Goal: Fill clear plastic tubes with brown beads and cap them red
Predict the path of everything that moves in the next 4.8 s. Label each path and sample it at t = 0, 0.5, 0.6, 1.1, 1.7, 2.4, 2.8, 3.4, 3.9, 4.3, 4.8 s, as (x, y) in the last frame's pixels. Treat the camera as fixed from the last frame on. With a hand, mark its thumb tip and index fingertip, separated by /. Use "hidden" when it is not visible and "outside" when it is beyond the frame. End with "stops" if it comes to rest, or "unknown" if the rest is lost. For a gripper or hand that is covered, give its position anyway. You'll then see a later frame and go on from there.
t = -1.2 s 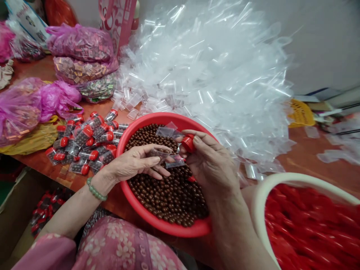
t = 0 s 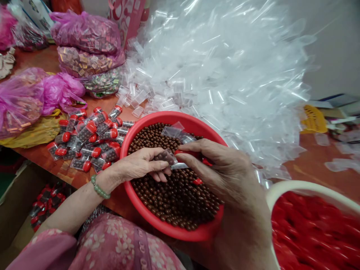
clear plastic tube: (165, 157) (164, 154) (163, 153) (160, 152) (156, 149) (156, 154) (150, 151) (123, 134) (108, 124) stops
red cap: (180, 154) (180, 144) (173, 145) (169, 143) (166, 142) (164, 148) (156, 144) (115, 120) stops
clear plastic tube: (179, 164) (179, 164) (179, 164) (179, 164) (179, 164) (179, 164) (179, 163) (178, 160) (166, 159) (155, 159) (166, 158)
left hand: (178, 165)/(172, 167) (177, 163)/(173, 164) (176, 164)/(172, 164) (169, 162)/(168, 161) (166, 157)/(164, 161) (168, 160)/(164, 164) (167, 150)/(165, 153) (119, 126)/(118, 114) (142, 156)/(153, 142) (141, 156)/(153, 139) (167, 169)/(173, 143)
right hand: (179, 154)/(176, 153) (179, 145)/(181, 137) (175, 146)/(176, 139) (170, 144)/(173, 142) (149, 164)/(163, 137) (149, 163)/(158, 141) (144, 163)/(152, 136) (172, 165)/(165, 155) (166, 171)/(155, 171) (154, 168)/(151, 153) (172, 170)/(165, 150)

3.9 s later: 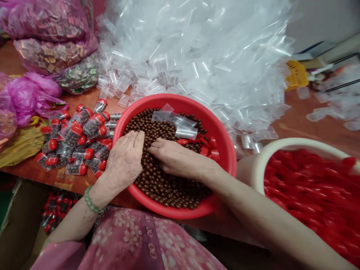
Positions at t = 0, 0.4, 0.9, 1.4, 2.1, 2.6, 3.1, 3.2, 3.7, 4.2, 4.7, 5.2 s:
clear plastic tube: (160, 148) (149, 150) (163, 148) (162, 146) (160, 147) (159, 147) (158, 139) (167, 141) (169, 147) (160, 152) (152, 145) (148, 142)
red cap: hidden hidden hidden hidden hidden hidden hidden hidden hidden hidden (167, 153) (161, 149)
left hand: (135, 150)/(143, 133) (134, 150)/(143, 130) (162, 159)/(163, 131) (169, 155)/(167, 133) (173, 156)/(169, 148) (172, 156)/(166, 152) (168, 146)/(162, 138) (173, 151)/(169, 142) (179, 156)/(175, 149) (173, 159)/(167, 155) (171, 154)/(161, 147) (162, 150)/(157, 144)
right hand: (162, 159)/(151, 161) (149, 160)/(144, 146) (167, 160)/(156, 140) (170, 153)/(168, 142) (163, 156)/(161, 142) (163, 155)/(174, 149) (204, 162)/(199, 160) (212, 155)/(210, 153) (191, 157)/(185, 153) (184, 157)/(177, 156) (184, 158)/(176, 152) (163, 155)/(157, 144)

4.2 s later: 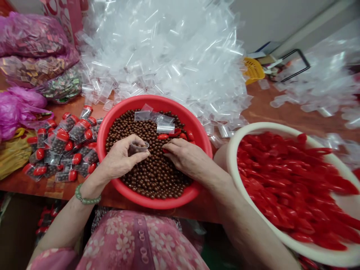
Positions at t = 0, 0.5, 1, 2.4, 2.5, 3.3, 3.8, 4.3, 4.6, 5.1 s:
clear plastic tube: (139, 149) (131, 142) (129, 141) (131, 145) (130, 146) (129, 148) (127, 151) (125, 153) (121, 151) hidden
red cap: hidden (144, 149) (140, 145) (132, 137) (131, 137) (128, 138) (129, 137) (124, 141) (120, 140) hidden
left hand: (151, 154)/(146, 151) (146, 148)/(141, 144) (141, 147)/(137, 142) (144, 151)/(143, 151) (145, 152)/(143, 150) (141, 144)/(139, 147) (126, 130)/(137, 144) (123, 135)/(125, 144) (118, 130)/(124, 142) (81, 123)/(75, 116)
right hand: (166, 152)/(161, 153) (158, 151)/(152, 147) (142, 151)/(136, 142) (128, 158)/(129, 131) (129, 156)/(127, 132) (124, 155)/(125, 133) (122, 155)/(121, 132) (120, 158)/(113, 135) (117, 158)/(110, 131) (159, 125)/(156, 121)

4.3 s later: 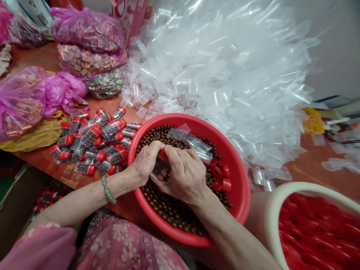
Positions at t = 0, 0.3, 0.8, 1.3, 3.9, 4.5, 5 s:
clear plastic tube: (202, 154) (202, 154) (201, 147) (173, 133) (176, 173) (175, 168) (181, 172)
red cap: hidden hidden hidden hidden (198, 179) (206, 168) (235, 149)
left hand: (161, 146)/(161, 156) (161, 140)/(164, 155) (117, 119)/(112, 111) (162, 149)/(163, 139) (177, 182)/(183, 180) (187, 178)/(184, 170) (198, 184)/(195, 174)
right hand: (152, 169)/(160, 145) (149, 168)/(160, 140) (199, 147)/(194, 141) (177, 137)/(175, 134) (191, 179)/(178, 169) (200, 172)/(197, 159) (247, 139)/(232, 137)

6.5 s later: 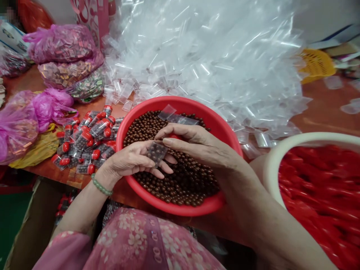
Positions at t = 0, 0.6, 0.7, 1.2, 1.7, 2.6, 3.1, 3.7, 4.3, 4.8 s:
clear plastic tube: (156, 152) (158, 154) (158, 155) (156, 155) (154, 153) (154, 152) (156, 154) (153, 151) (151, 147) (150, 146)
red cap: (174, 138) (177, 145) (177, 145) (175, 148) (175, 147) (184, 149) (192, 141) (199, 145) (179, 149) (165, 152)
left hand: (158, 166)/(171, 153) (164, 165)/(171, 161) (166, 166)/(170, 163) (166, 168)/(167, 165) (164, 167)/(165, 160) (165, 163)/(164, 152) (165, 167)/(168, 155) (164, 160)/(166, 156) (171, 153)/(170, 145) (170, 151)/(163, 151)
right hand: (161, 143)/(157, 143) (163, 160)/(157, 150) (163, 162)/(160, 152) (159, 163)/(159, 153) (157, 158)/(153, 149) (159, 158)/(166, 154) (164, 145)/(168, 147) (176, 142)/(176, 145) (155, 134)/(158, 120) (161, 158)/(151, 144)

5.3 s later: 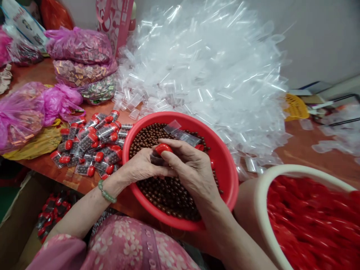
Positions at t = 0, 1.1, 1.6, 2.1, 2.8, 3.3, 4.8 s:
clear plastic tube: (158, 157) (154, 163) (154, 161) (155, 159) (154, 154) (156, 156) (147, 154)
red cap: (163, 149) (159, 149) (158, 148) (165, 146) hidden hidden (151, 142)
left hand: (183, 176)/(167, 169) (147, 131)/(168, 164) (151, 132)/(163, 163) (161, 139)/(166, 160) (154, 141)/(170, 149) (156, 145)/(168, 152) (139, 127)/(153, 158)
right hand: (163, 151)/(158, 142) (158, 152)/(153, 147) (157, 150)/(151, 146) (158, 148)/(156, 144) (159, 170)/(155, 173) (164, 141)/(171, 144) (149, 146)/(152, 142)

